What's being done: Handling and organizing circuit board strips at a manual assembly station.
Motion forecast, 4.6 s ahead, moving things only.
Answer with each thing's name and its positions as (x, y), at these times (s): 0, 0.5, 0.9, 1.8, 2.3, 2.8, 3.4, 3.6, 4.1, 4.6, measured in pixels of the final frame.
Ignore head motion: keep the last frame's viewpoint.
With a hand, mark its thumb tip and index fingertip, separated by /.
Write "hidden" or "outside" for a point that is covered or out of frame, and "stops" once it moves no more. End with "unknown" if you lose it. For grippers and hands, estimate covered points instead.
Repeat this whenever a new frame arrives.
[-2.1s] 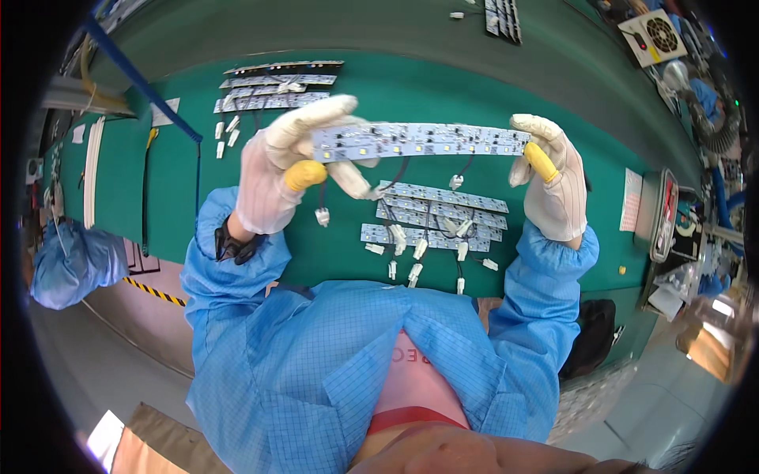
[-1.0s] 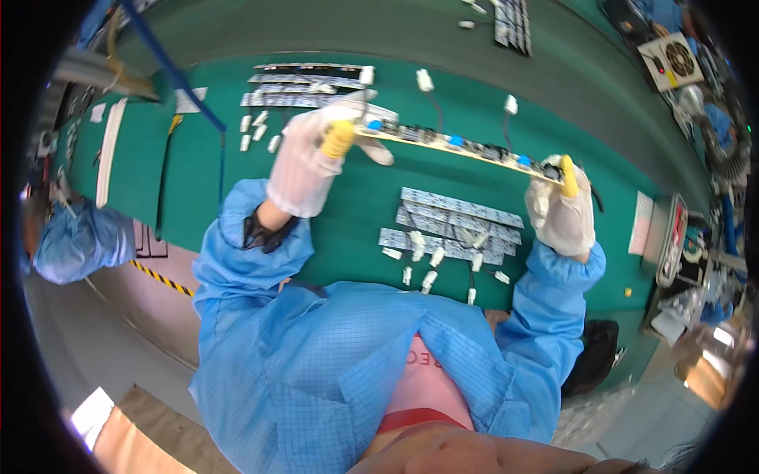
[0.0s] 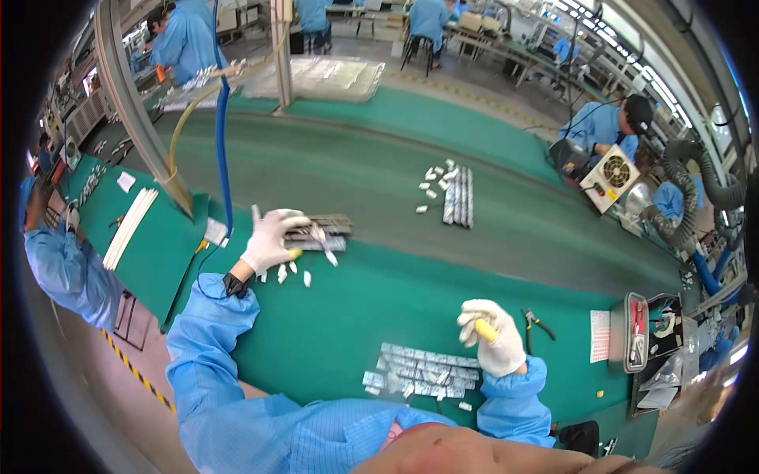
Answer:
bunch of wired circuit board strips: (315, 236) (284, 177) stops
white LED circuit board strip: (470, 197) (470, 197) (453, 179) (440, 309) (428, 308) (428, 310) (422, 310) (427, 303) (431, 317) (437, 325)
white LED circuit board strip: (463, 196) (463, 196) (447, 180) (434, 324) stops
white LED circuit board strip: (455, 196) (455, 196) (442, 182) (432, 336) stops
white LED circuit board strip: (449, 197) (449, 197) (437, 183) (432, 343) stops
left hand: (300, 246)/(302, 217) (396, 287)/(403, 273) (417, 344)/(421, 333) (381, 298)/(395, 283) (382, 307)/(394, 294) (384, 314)/(392, 302) (380, 299)/(395, 284) (378, 307)/(387, 282) (380, 330)/(387, 298) (383, 343)/(384, 309)
right hand: (483, 323)/(470, 307) (446, 235)/(457, 210) (438, 213)/(447, 186) (483, 297)/(478, 286) (469, 317)/(466, 309) (471, 318)/(468, 314) (471, 321)/(473, 313) (473, 318)/(485, 283) (486, 328)/(484, 304) (513, 326)/(503, 306)

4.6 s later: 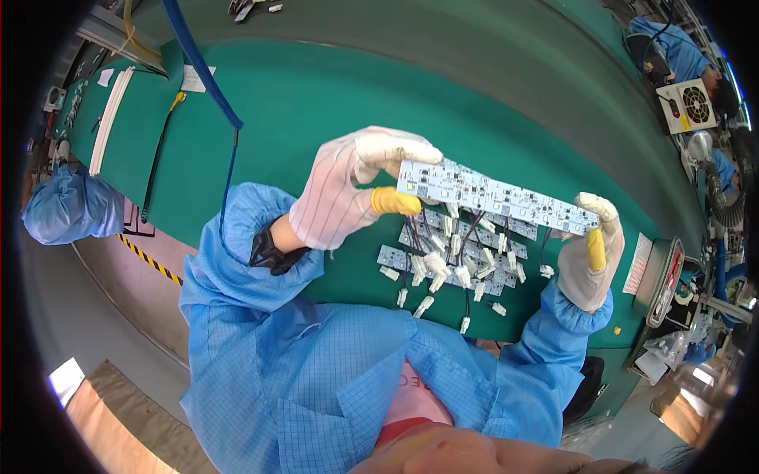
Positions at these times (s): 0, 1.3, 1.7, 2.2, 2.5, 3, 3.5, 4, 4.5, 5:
white LED circuit board strip: (498, 197) (500, 195) (501, 194) (498, 189) (495, 186) (486, 172) (492, 177) (485, 172) stops
left hand: (418, 215)/(424, 159) (399, 171)/(404, 119) (392, 147)/(391, 105) (393, 146)/(389, 103) (391, 159)/(392, 108) (408, 144)/(408, 104) (409, 149)/(414, 105) (397, 158)/(410, 116) (384, 124)/(391, 116) (390, 128)/(409, 123)
right hand: (600, 233)/(583, 193) (579, 246)/(574, 203) (576, 255)/(568, 208) (573, 249)/(571, 207) (576, 238)/(570, 197) (565, 228)/(562, 189) (578, 234)/(568, 193) (566, 206)/(553, 181) (561, 217)/(551, 209) (569, 200)/(547, 202)

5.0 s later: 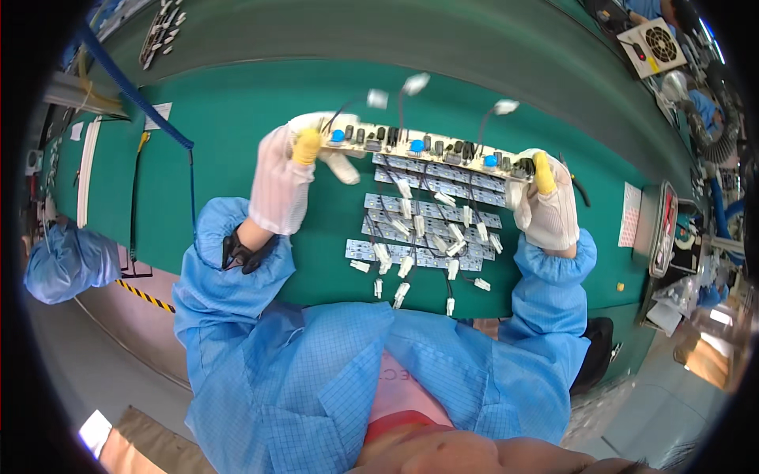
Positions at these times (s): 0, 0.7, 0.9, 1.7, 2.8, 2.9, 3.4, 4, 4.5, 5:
white LED circuit board strip: (427, 147) (266, 114) stops
white LED circuit board strip: (441, 158) (443, 148) (441, 155) (428, 153) (431, 156) (433, 156) (423, 152) (421, 144) (419, 152) (432, 153)
left hand: (321, 123)/(347, 114) (252, 114)/(286, 83) (364, 161)/(383, 116) (336, 176)/(354, 124) (329, 128)/(331, 96) (327, 128)/(331, 98) (340, 166)/(345, 113) (333, 142)/(342, 103) (323, 114)/(332, 92) (329, 134)/(347, 124)
right hand: (530, 157)/(509, 164) (538, 172)/(536, 161) (547, 181)/(545, 166) (551, 171)/(531, 147) (543, 201)/(516, 161) (545, 197)/(518, 160) (540, 172)/(521, 145) (527, 171)/(518, 148) (518, 192)/(501, 156) (530, 167)/(512, 164)

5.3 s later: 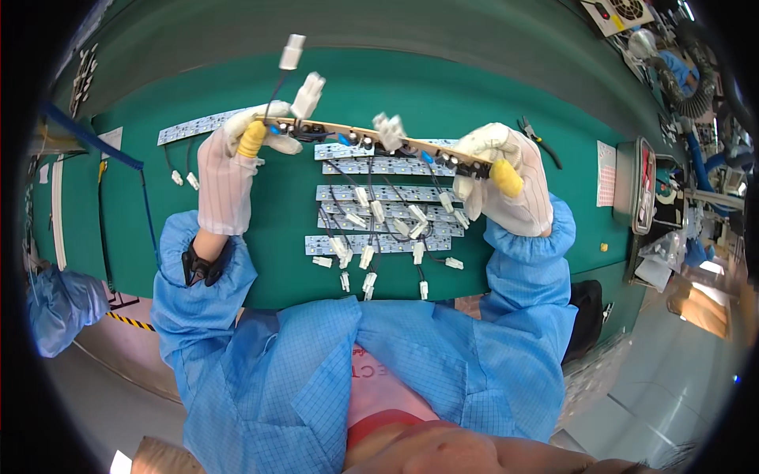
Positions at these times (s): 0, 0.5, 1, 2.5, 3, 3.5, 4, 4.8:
white LED circuit board strip: (377, 142) (364, 122) (223, 105) stops
white LED circuit board strip: (385, 149) (385, 149) (385, 149) (373, 143) (381, 149) (389, 141) (360, 146) (353, 136)
left hand: (259, 121)/(276, 109) (261, 130)/(280, 105) (165, 109)/(166, 94) (280, 182)/(284, 123) (270, 169)/(270, 113) (267, 134)/(271, 105) (272, 188)/(275, 118) (265, 148)/(271, 100)
right hand: (478, 152)/(461, 150) (464, 143)/(454, 122) (447, 154)/(442, 129) (511, 162)/(484, 118) (492, 167)/(477, 132) (504, 176)/(470, 133) (497, 144)/(471, 118) (491, 153)/(473, 121)

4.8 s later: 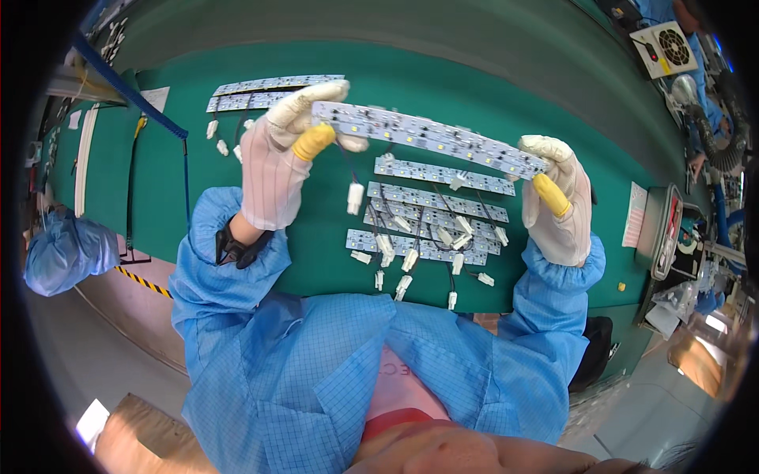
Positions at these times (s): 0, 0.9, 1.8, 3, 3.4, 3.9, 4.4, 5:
white LED circuit board strip: (429, 135) (421, 140) (425, 142) (278, 70) stops
white LED circuit board strip: (445, 175) (445, 175) (445, 175) (465, 175) (442, 142) (440, 152) stops
left hand: (335, 129)/(342, 84) (325, 154)/(337, 90) (304, 108)/(333, 97) (314, 176)/(366, 86) (360, 163)/(368, 120) (355, 181)/(366, 121) (328, 165)/(343, 106) (321, 147)/(338, 105)
right hand: (544, 176)/(529, 142) (547, 158)/(518, 135) (538, 164)/(518, 164) (558, 176)/(548, 153) (551, 160)/(530, 134) (563, 173)/(539, 145) (555, 187)/(539, 152) (556, 190)/(531, 160)

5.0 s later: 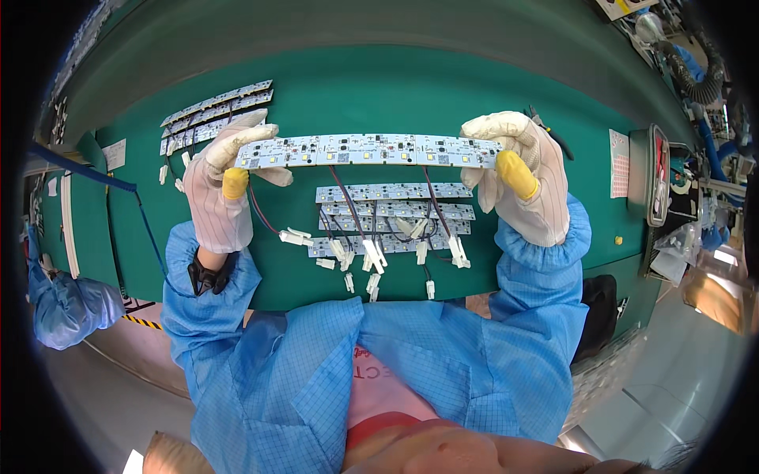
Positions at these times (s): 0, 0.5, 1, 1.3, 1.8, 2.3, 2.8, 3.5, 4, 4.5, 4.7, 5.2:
white LED circuit board strip: (368, 149) (353, 143) (348, 143) (346, 146) (348, 144) (338, 116) (346, 126) (363, 141) stops
yellow and black cutting pliers: (547, 132) (547, 132) (413, 144) (408, 149) (411, 147) (545, 132) (552, 140) stops
left hand: (242, 175)/(264, 125) (287, 151)/(293, 128) (298, 162)/(292, 134) (303, 167)/(296, 137) (303, 164)/(296, 135) (220, 144)/(263, 113) (251, 154)/(275, 119) (299, 190)/(289, 138) (275, 183)/(284, 137) stops
right hand: (502, 159)/(472, 131) (539, 159)/(555, 124) (428, 172)/(429, 129) (423, 169)/(423, 129) (425, 163)/(427, 132) (544, 147)/(558, 121) (449, 111)/(431, 100) (489, 124)/(471, 103) (480, 139)/(461, 111) (479, 138)/(461, 112) (481, 134)/(460, 115) (476, 139)/(460, 113)

